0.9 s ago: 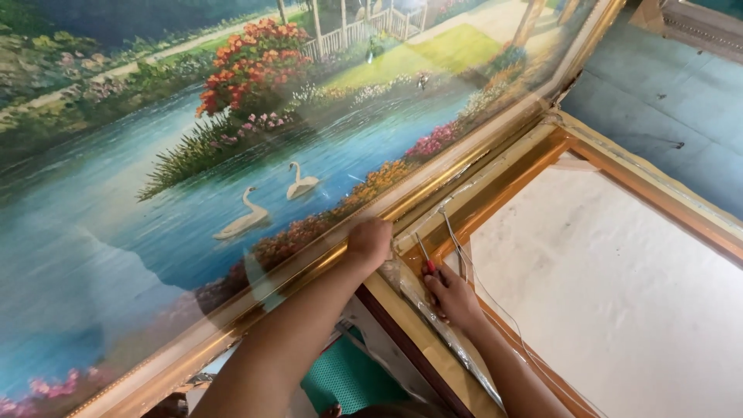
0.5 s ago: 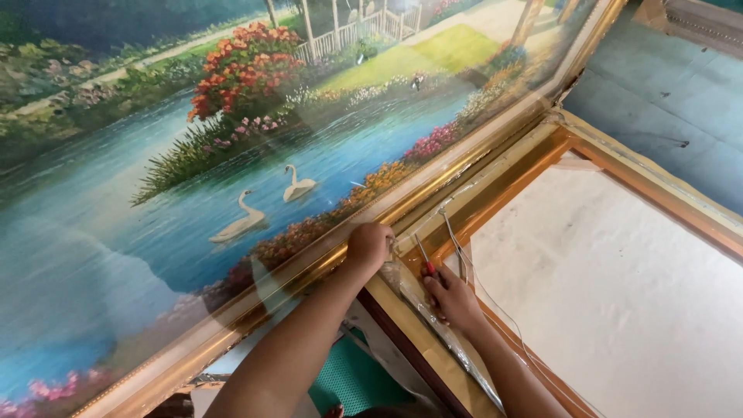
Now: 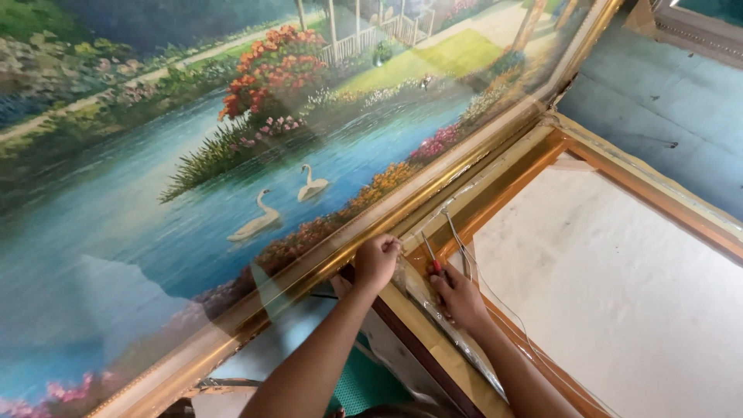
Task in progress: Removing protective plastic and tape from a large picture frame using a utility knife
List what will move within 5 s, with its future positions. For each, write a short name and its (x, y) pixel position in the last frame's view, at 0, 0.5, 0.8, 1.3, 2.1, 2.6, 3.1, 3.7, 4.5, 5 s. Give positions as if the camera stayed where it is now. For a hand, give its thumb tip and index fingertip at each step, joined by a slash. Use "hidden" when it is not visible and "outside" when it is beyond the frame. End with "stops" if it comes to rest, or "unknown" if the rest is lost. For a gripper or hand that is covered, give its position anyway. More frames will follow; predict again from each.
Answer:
red and black handled screwdriver: (438, 267) (499, 317) outside outside outside outside outside outside (445, 293) (445, 293)
left hand: (399, 246)/(401, 246) (411, 317)/(414, 318) (484, 378)/(487, 380) outside outside outside outside outside (396, 272)/(400, 271) (380, 275)/(371, 284)
right hand: (433, 279)/(431, 276) (486, 318)/(487, 306) outside outside outside outside outside outside (440, 305)/(446, 301) (436, 307)/(447, 301)

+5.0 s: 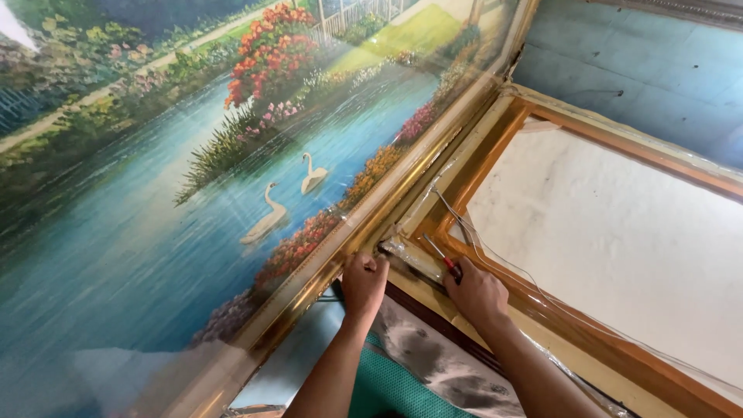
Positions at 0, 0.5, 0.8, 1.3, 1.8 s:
strip of brownish packing tape: (391, 247) (396, 255) (399, 256) (398, 260) (400, 269)
left hand: (383, 261)/(376, 272) (390, 261)/(396, 273) (388, 244)/(393, 279) (384, 266)/(389, 278) (375, 302)/(380, 318)
right hand: (444, 279)/(452, 272) (434, 292)/(448, 269) stops

